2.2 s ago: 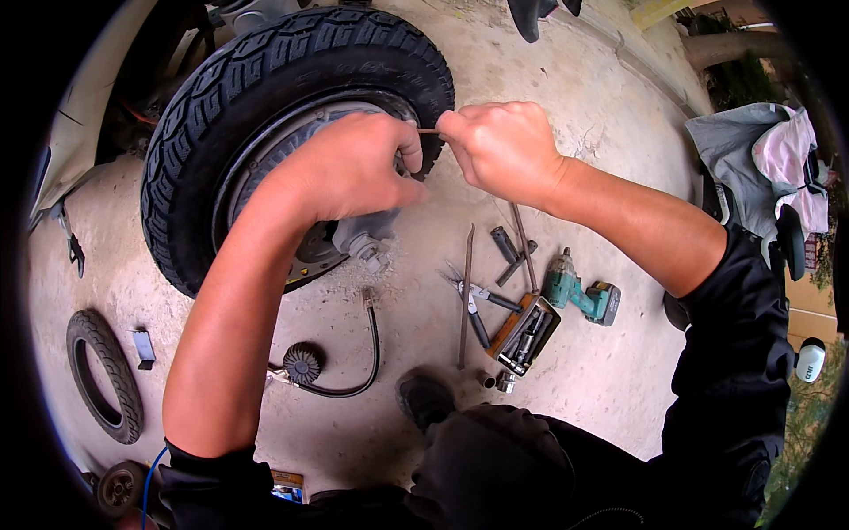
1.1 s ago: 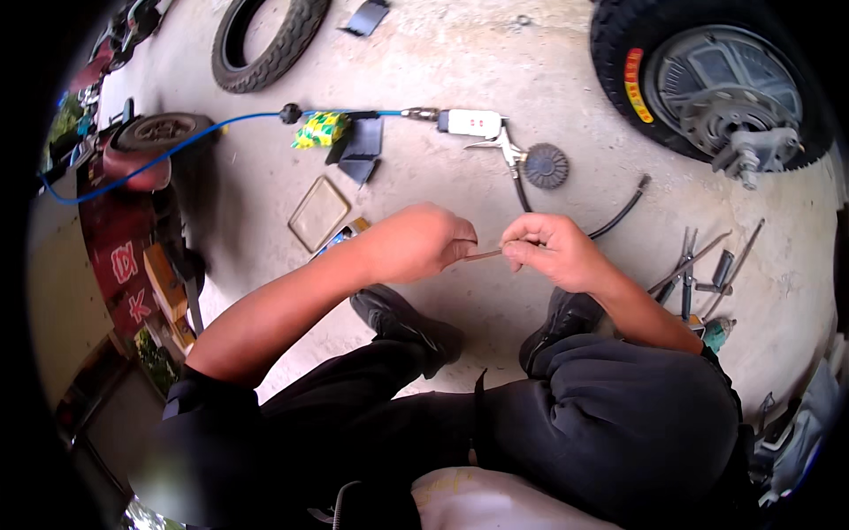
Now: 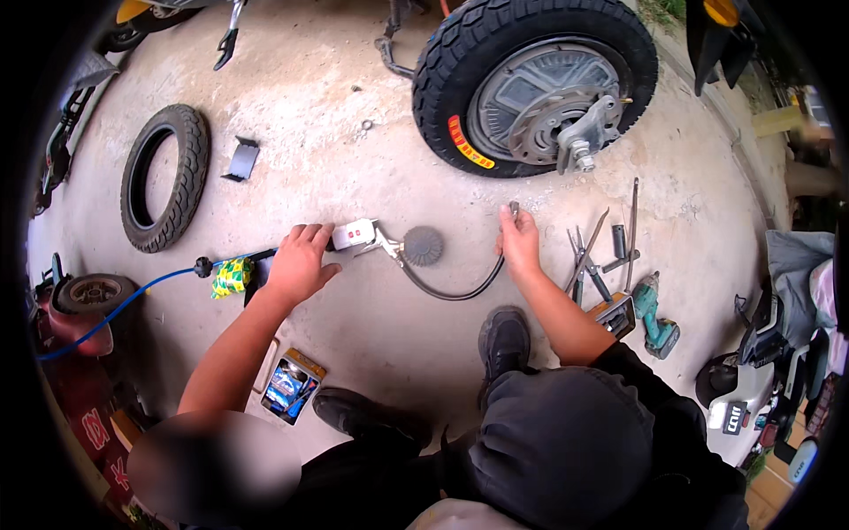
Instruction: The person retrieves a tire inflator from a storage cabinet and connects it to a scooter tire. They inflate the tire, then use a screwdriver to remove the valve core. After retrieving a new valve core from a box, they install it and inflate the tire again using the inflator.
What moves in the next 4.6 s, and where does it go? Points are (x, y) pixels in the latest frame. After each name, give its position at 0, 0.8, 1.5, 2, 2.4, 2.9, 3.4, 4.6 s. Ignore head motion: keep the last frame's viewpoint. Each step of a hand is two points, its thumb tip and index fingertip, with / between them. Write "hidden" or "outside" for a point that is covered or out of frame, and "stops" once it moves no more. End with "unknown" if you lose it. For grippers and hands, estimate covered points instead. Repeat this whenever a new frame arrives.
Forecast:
tire inflator with round gauge, hose and white remote: (398, 248) (624, 216) (620, 200) (605, 213) (600, 210) (594, 205) (576, 199) (581, 207)
left hand: (332, 269)/(330, 231) (558, 244)/(545, 202) (573, 238)/(555, 200) (563, 235)/(542, 212) (558, 217)/(535, 225) (565, 237)/(537, 223) (552, 234)/(520, 205) (543, 242)/(519, 224)
right hand: (505, 209)/(504, 216) (660, 123)/(655, 113) (636, 112)/(632, 100) (623, 108)/(622, 107) (624, 105)/(617, 104) stops

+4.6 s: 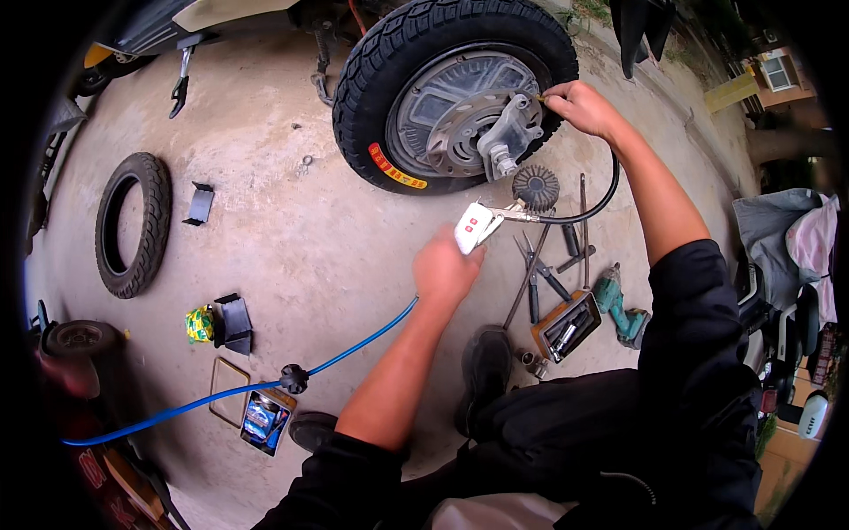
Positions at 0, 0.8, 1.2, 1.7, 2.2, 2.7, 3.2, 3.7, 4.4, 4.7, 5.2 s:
tire inflator with round gauge, hose and white remote: (517, 212) (541, 284) (546, 288) (546, 284) (545, 286) (545, 287) (551, 286) (551, 284) (546, 282) (546, 282) (537, 284)
left hand: (481, 253)/(455, 239) (505, 325)/(512, 333) stops
right hand: (550, 101)/(546, 98) (519, 89)/(531, 89) (524, 92)/(536, 96) (524, 92)/(536, 96) (523, 92)/(534, 94) (524, 92)/(535, 96) (532, 99)/(539, 102) stops

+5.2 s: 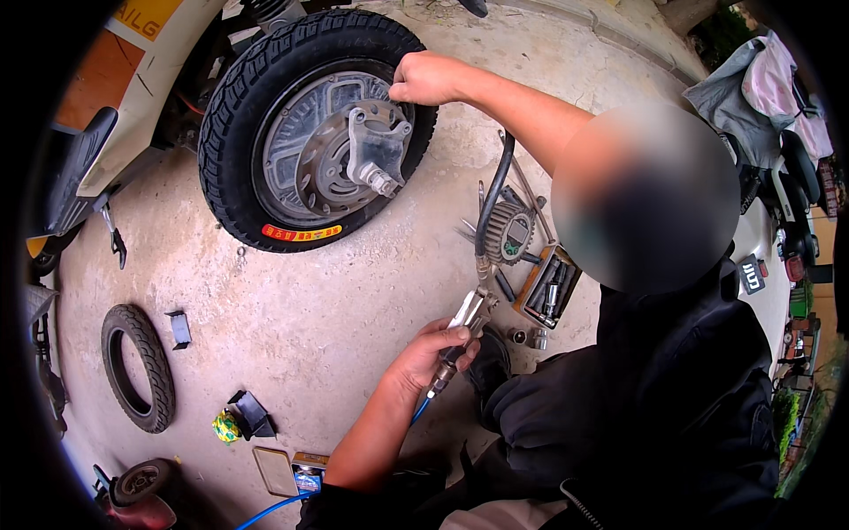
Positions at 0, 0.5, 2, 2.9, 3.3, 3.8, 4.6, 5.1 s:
tire inflator with round gauge, hose and white remote: (487, 268) (487, 267) (487, 268) (483, 267) (429, 234) (428, 232) (407, 235) (409, 235)

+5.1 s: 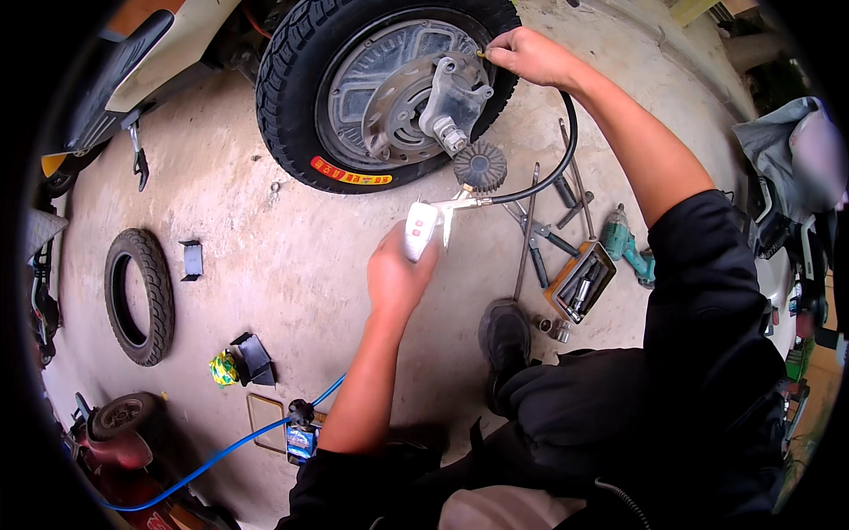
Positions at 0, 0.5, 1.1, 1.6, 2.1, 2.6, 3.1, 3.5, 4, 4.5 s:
tire inflator with round gauge, hose and white remote: (467, 199) (476, 209) (186, 475) (204, 518) (242, 418) (280, 375) (293, 381) (289, 386) (300, 378) (335, 342)
left hand: (434, 244)/(415, 230) (433, 251)/(407, 222) (220, 501)/(193, 496) (251, 529)/outside (243, 462)/(215, 454) (250, 422)/(225, 410) (255, 426)/(230, 414) (254, 427)/(228, 415) (268, 416)/(234, 404) (285, 384)/(252, 351)
right hand: (489, 57)/(489, 57) (518, 77)/(509, 70) (72, 293)/(96, 283) (87, 389)/(97, 379) (200, 415)/(196, 401) (239, 305)/(240, 293) (343, 121)/(350, 134) (332, 127)/(339, 137) (269, 262)/(294, 252) (302, 235)/(302, 193)

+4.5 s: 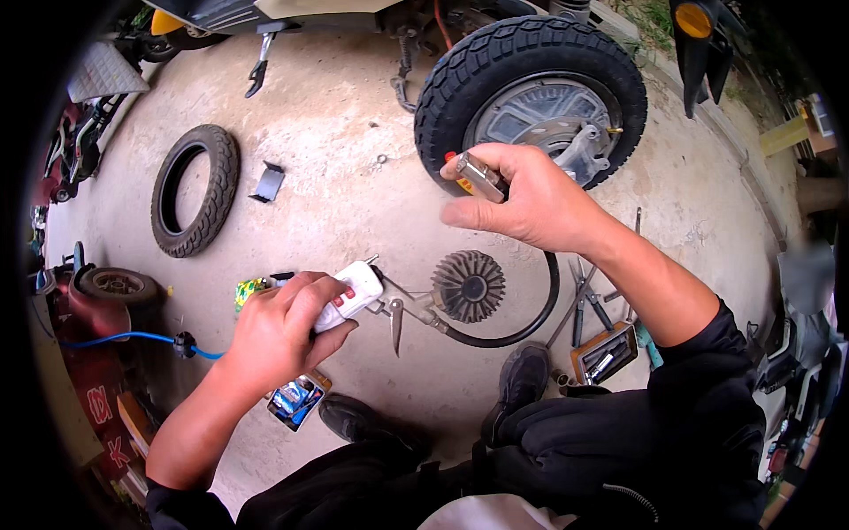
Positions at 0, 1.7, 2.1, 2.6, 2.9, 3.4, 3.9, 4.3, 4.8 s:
tire inflator with round gauge, hose and white remote: (430, 307) (585, 297) (596, 291) (585, 287) (576, 279) (569, 283) (573, 294) stops
left hand: (346, 327)/(341, 282) (524, 321)/(497, 298) (548, 296)/(529, 322) (533, 294)/(514, 317) (524, 293)/(507, 313) (514, 288)/(501, 313) (514, 289)/(521, 327) (520, 296)/(521, 329) (526, 302)/(522, 331)
right hand: (456, 206)/(456, 174) (634, 133)/(636, 142) (633, 134)/(632, 130) (625, 135)/(625, 132) (623, 135)/(619, 138) (612, 131)/(613, 146) (622, 133)/(627, 146) stops

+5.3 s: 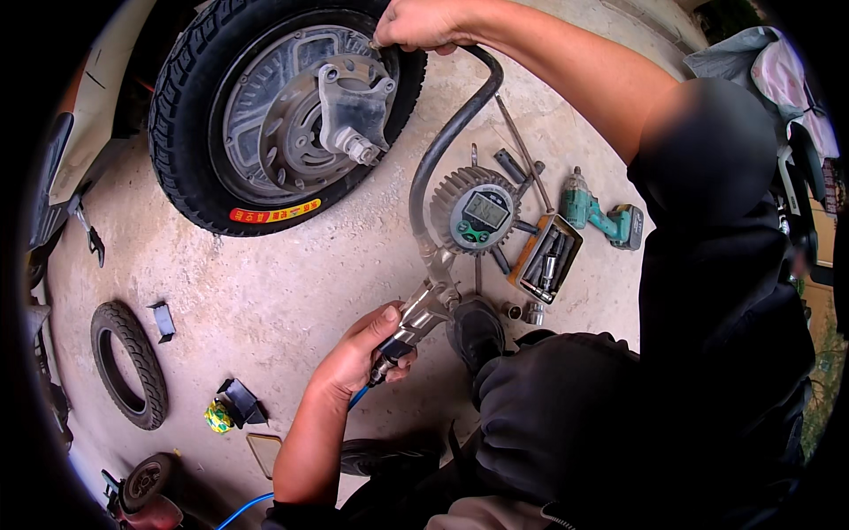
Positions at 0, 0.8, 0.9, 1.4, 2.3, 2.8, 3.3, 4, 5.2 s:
right hand: (396, 40)/(406, 49) (393, 40)/(406, 51) (394, 40)/(403, 53) (391, 41)/(405, 51) (392, 39)/(410, 49) (389, 41)/(410, 49) (389, 40)/(409, 49) (391, 46)/(399, 60) (394, 47)/(388, 60)

